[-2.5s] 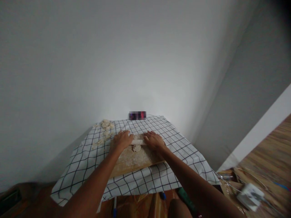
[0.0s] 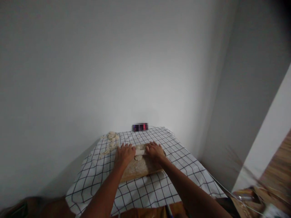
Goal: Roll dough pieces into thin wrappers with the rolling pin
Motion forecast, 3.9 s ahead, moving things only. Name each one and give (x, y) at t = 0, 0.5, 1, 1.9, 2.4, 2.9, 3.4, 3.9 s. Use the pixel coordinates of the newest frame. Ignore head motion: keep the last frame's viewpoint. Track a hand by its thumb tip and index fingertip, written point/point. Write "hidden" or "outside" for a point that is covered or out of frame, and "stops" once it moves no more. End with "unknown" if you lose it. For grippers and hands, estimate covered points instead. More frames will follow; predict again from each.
left hand: (132, 148)/(133, 148) (132, 154)/(133, 155) unknown
right hand: (147, 147)/(147, 147) (148, 152)/(148, 150) (145, 142)/(145, 144) (144, 141)/(145, 144) (144, 154)/(142, 150) (142, 143)/(143, 143) (142, 140)/(144, 142) (145, 145)/(146, 148)

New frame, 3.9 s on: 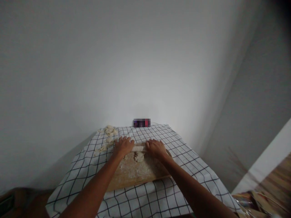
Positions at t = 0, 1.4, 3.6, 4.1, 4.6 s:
right hand: (147, 143)/(147, 147) (148, 137)/(148, 140) (149, 143)/(150, 147) (148, 137)/(148, 140) (147, 143)/(147, 145)

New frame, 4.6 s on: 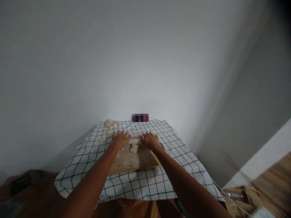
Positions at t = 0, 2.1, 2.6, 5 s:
floured wooden rolling pin: (135, 141) (137, 141) (137, 148) (137, 151)
left hand: (130, 136)/(129, 134) (131, 135)/(130, 134) (131, 146)/(130, 140) (128, 151)/(130, 148)
right hand: (143, 136)/(143, 139) (146, 134)/(146, 137) (147, 144)/(146, 146) (147, 148)/(147, 149)

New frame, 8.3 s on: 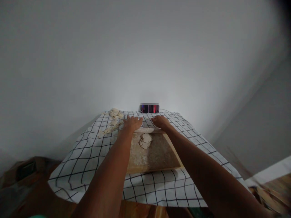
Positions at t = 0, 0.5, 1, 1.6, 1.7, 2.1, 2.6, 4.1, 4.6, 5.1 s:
floured wooden rolling pin: (145, 130) (147, 133) (149, 144) (149, 141) (149, 138) (147, 132) (146, 130) (148, 147) stops
flattened dough piece: (145, 141) (145, 141) (145, 141) (145, 141) (145, 141) (145, 141) (145, 141) (145, 141) (149, 137) (152, 139)
left hand: (142, 117)/(139, 119) (140, 125)/(137, 125) (139, 145)/(136, 138) (142, 135)/(136, 135) (143, 131)/(137, 131) (143, 120)/(137, 122) (141, 115)/(136, 120) unknown
right hand: (152, 119)/(154, 122) (156, 123)/(158, 127) (162, 142)/(160, 143) (160, 134)/(159, 137) (160, 130)/(158, 134) (157, 122)/(158, 124) (154, 118)/(156, 119) (150, 152)/(155, 142) (149, 156)/(157, 144) (149, 155)/(158, 146)

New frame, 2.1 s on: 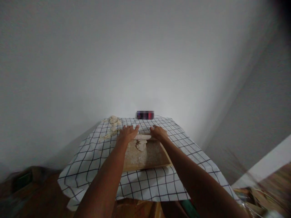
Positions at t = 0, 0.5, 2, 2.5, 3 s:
floured wooden rolling pin: (143, 137) (142, 135) (144, 149) stops
flattened dough piece: (141, 145) (141, 145) (141, 145) (143, 140) (146, 142)
right hand: (151, 128)/(153, 129) (149, 124)/(151, 124) (145, 153)/(150, 145) (144, 156)/(152, 147) (144, 156)/(152, 148)

